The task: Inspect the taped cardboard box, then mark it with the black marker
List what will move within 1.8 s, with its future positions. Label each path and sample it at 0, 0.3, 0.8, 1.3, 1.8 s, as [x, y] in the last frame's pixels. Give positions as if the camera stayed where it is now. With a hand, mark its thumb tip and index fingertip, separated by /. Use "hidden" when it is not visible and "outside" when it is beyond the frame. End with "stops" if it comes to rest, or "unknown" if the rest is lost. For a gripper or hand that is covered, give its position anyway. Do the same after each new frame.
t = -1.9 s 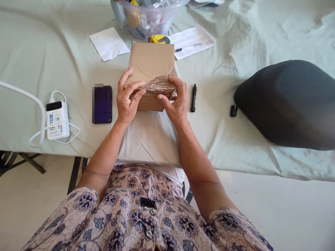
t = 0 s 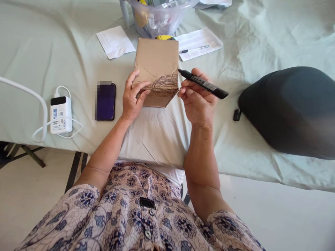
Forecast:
black marker: [203, 84] [186, 99] [185, 93] [193, 95] [192, 94]
left hand: [148, 92]/[147, 84] [148, 93]/[147, 85] [147, 92]/[148, 84] [148, 92]/[147, 79] [119, 79]/[117, 72]
right hand: [187, 89]/[191, 73] [175, 97]/[170, 90] [171, 93]/[171, 97] [184, 92]/[174, 97] [184, 92]/[191, 84]

